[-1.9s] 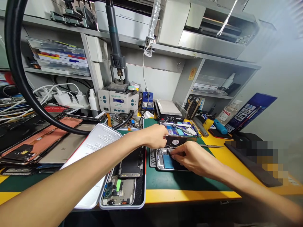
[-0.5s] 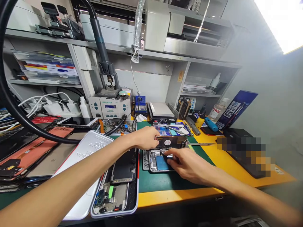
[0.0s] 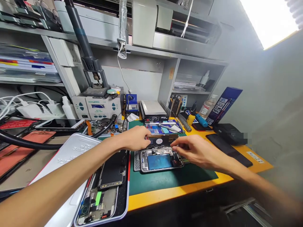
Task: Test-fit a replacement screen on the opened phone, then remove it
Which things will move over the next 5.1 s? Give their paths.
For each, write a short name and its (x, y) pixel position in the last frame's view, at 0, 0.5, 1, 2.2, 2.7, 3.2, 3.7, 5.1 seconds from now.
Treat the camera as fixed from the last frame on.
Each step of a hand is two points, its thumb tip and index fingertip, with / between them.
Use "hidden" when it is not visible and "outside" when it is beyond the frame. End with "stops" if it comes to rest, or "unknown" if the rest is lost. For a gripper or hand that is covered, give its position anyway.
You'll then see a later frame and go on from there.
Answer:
right hand: (173, 149)/(172, 152) (178, 151)/(179, 156) (173, 151)/(178, 153) (171, 152)/(173, 150) (172, 154)/(177, 152) (163, 149)/(167, 152) (159, 152)/(166, 153) (160, 154)/(159, 156)

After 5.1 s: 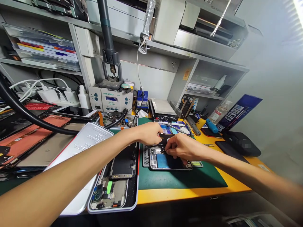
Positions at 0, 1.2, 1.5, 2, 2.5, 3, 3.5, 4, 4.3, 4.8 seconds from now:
replacement phone screen: (166, 139) (166, 138) (167, 138) (168, 138) (168, 138) (169, 138) (168, 139) (168, 138) (168, 138) (171, 129)
left hand: (167, 143)/(157, 142) (164, 143)/(158, 142) (164, 142)/(159, 141) (164, 142)/(159, 141) (164, 142)/(159, 141) (165, 142)/(159, 141) (165, 142)/(159, 141) (165, 142)/(159, 141) (165, 142)/(160, 141) (166, 134)/(163, 135)
right hand: (169, 154)/(168, 156) (163, 155)/(165, 154) (163, 156)/(165, 154) (163, 155)/(164, 153) (164, 154)/(166, 152) (165, 156)/(167, 154) (164, 155)/(166, 155) (163, 155)/(164, 153) (162, 154)/(163, 153) (189, 143)/(189, 146)

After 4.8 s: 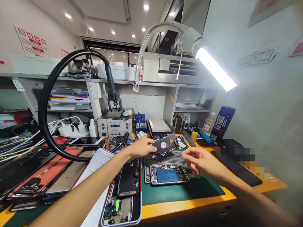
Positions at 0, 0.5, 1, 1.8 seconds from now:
replacement phone screen: (164, 145) (169, 171) outside outside
left hand: (161, 149)/(159, 151) (172, 184)/(169, 175) outside outside/(154, 222)
right hand: (179, 154)/(181, 157) (181, 166)/(178, 162) (173, 223)/(177, 212) outside

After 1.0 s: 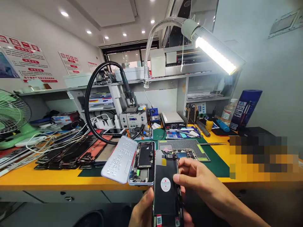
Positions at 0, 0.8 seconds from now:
replacement phone screen: (166, 189) (154, 182)
left hand: (152, 186)/(183, 194) (145, 186)/(161, 179)
right hand: (171, 176)/(178, 175) (170, 208)/(162, 209)

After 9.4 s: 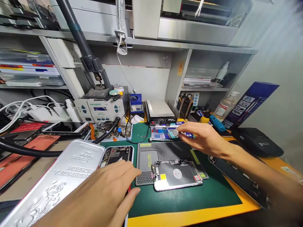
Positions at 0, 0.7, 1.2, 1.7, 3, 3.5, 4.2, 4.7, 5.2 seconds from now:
replacement phone screen: (178, 175) (178, 175) (178, 175) (178, 175) (171, 175) (173, 173) (172, 175) (172, 173) (174, 173)
precision screwdriver with silver cap: (183, 134) (183, 141) (176, 137) (169, 134) (159, 144) (162, 145) (159, 145) (162, 144) (164, 141)
right hand: (180, 135)/(175, 134) (181, 139)/(174, 138) (162, 140)/(161, 136) (167, 126)/(168, 131) (159, 152)/(155, 128) (159, 149)/(159, 139) (157, 152)/(154, 143) (157, 151)/(156, 138) (157, 140)/(160, 129)

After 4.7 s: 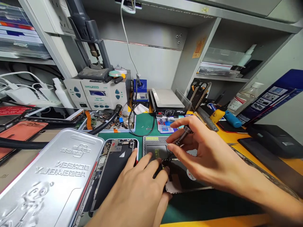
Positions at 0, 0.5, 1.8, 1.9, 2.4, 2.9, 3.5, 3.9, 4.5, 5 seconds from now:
replacement phone screen: (189, 175) (192, 175) (199, 178) (199, 178) (193, 177) (191, 178) (195, 178) (194, 178) (196, 179) (198, 181)
precision screwdriver with silver cap: (179, 140) (182, 137) (199, 127) (199, 132) (185, 153) (183, 156) (183, 133) (181, 141) stops
left hand: (165, 189)/(169, 178) (166, 188)/(168, 174) (149, 150)/(150, 153) (158, 171)/(159, 156) (168, 187)/(165, 176) (171, 189)/(169, 177) (169, 191)/(170, 170) (164, 187)/(165, 166) (166, 189)/(166, 166) (169, 196)/(168, 168)
right hand: (173, 148)/(172, 132) (175, 134)/(179, 121) (199, 123)/(203, 110) (198, 131)/(199, 116) (181, 161)/(177, 138) (178, 165)/(173, 143) (188, 140)/(183, 140) (202, 130)/(199, 125) (207, 139)/(202, 132) (189, 127)/(186, 120)

